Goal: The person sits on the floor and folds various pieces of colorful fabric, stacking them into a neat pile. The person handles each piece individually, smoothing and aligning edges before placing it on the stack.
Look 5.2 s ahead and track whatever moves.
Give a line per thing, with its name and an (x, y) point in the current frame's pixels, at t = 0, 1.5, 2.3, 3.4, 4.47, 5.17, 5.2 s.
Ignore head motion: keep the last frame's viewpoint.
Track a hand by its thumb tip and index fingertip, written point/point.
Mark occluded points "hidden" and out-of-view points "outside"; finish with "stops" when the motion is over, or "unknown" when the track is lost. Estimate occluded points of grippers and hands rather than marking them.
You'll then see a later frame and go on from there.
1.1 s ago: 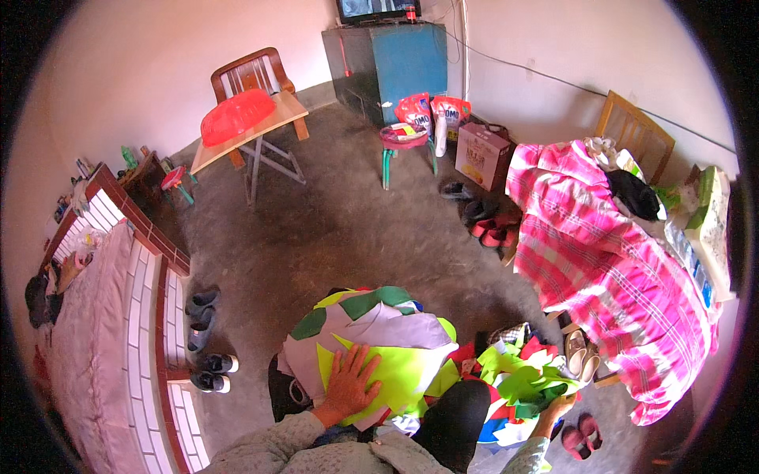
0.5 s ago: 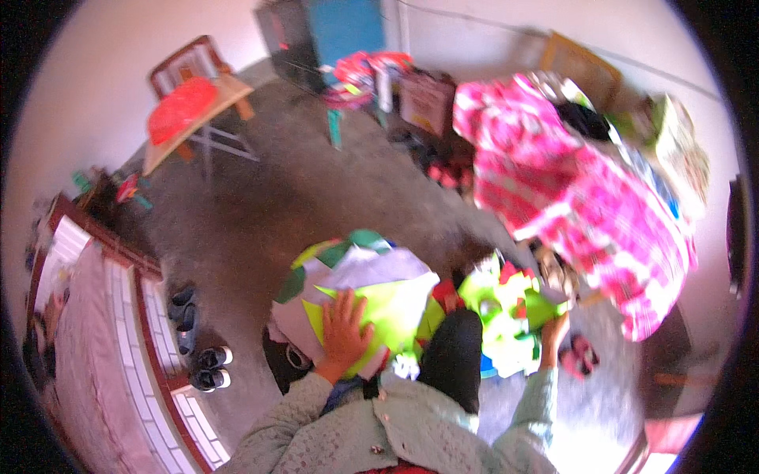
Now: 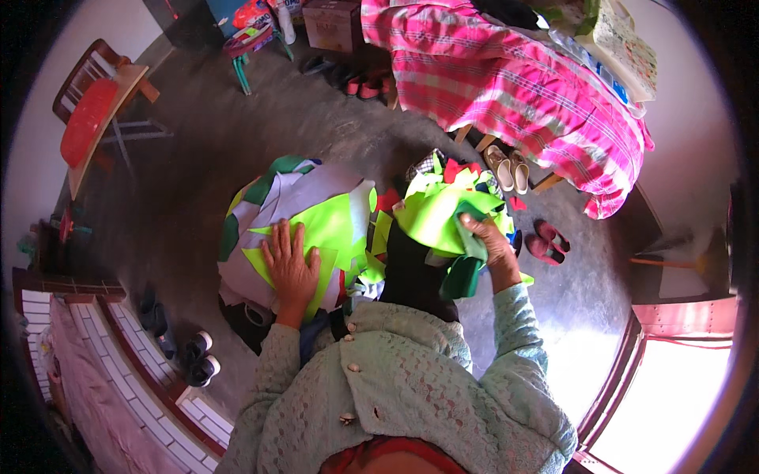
bunch of green and neon fabric scraps: (460, 243) (437, 259) (437, 262) (426, 271) (419, 265) stops
neon yellow fabric piece: (429, 216) (406, 244) (409, 249) (376, 274) (310, 217) (304, 182) (303, 181)
left hand: (314, 251)/(300, 227) (405, 246)/(394, 238) (397, 251)/(391, 242) (382, 253)/(384, 247) (314, 187)/(316, 178) (299, 192)/(287, 180) (298, 192)/(287, 181)
right hand: (464, 216)/(458, 207) (429, 251)/(431, 234) (442, 246)/(439, 239) (440, 257)/(441, 247) (428, 254)/(432, 244) stops

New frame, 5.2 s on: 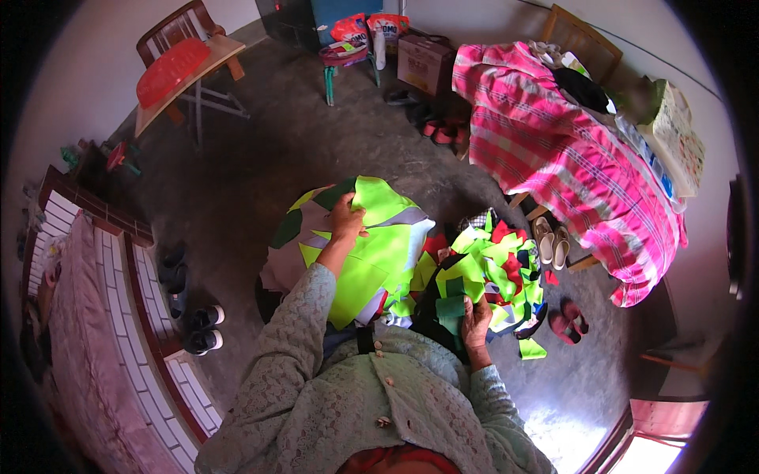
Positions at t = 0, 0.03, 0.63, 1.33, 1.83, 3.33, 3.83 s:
small neon yellow fabric piece: hidden hidden hidden (333, 213) (305, 169) (326, 203) (326, 203)
left hand: (365, 210)/(356, 196) (364, 210)/(356, 197) (352, 224)/(353, 219) (324, 211)/(327, 206) (298, 159)/(300, 150) (457, 296)/(459, 275) (444, 292)/(443, 281)

